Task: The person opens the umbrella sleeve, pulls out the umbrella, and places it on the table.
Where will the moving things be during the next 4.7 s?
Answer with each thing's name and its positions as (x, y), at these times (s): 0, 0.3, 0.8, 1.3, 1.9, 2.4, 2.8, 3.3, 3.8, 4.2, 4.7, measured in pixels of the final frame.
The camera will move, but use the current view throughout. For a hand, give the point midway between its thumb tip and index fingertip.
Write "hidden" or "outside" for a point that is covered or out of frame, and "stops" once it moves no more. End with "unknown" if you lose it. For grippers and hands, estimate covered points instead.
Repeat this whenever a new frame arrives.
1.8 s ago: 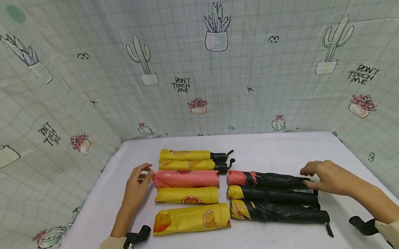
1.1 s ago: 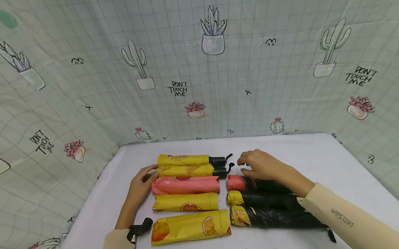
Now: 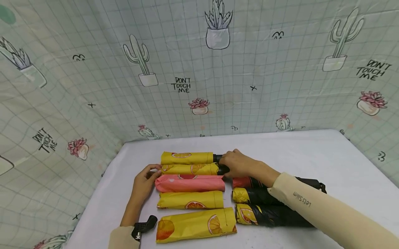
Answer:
black and yellow folded umbrella: (221, 169) (221, 170) (221, 169) (221, 168) (222, 166) (226, 166) (229, 165) (232, 165) (236, 165) (239, 165) (243, 165)
right hand: (223, 172) (223, 173) (225, 169) (223, 168) (227, 165) (236, 164) (243, 164) (247, 164) (255, 163) (261, 163) (267, 163)

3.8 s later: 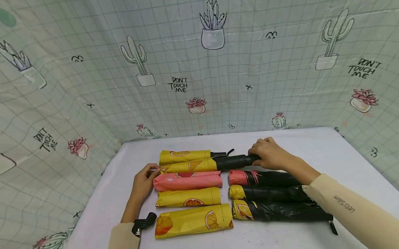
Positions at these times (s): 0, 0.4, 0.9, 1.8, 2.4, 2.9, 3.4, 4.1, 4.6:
black and yellow folded umbrella: (232, 163) (235, 162) (240, 162) (245, 161) (254, 163) (261, 164) (266, 164) (262, 164) (262, 164)
left hand: (162, 168) (162, 168) (162, 168) (162, 168) (162, 169) (163, 168) (163, 169) (162, 155) (164, 158)
right hand: (251, 160) (257, 160) (263, 160) (269, 160) (280, 162) (287, 164) (291, 166) (268, 152) (230, 152)

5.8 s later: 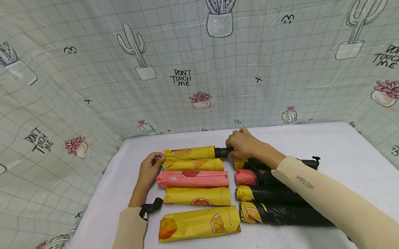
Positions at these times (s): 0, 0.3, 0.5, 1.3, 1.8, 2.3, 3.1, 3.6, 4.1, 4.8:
black and yellow folded umbrella: (222, 152) (224, 151) (226, 151) (232, 151) (235, 151) (238, 151) (241, 151) (246, 151) (252, 151) (260, 152)
right hand: (230, 153) (236, 152) (242, 151) (253, 151) (257, 151) (262, 151) (268, 150) (274, 150) (281, 151) (288, 153)

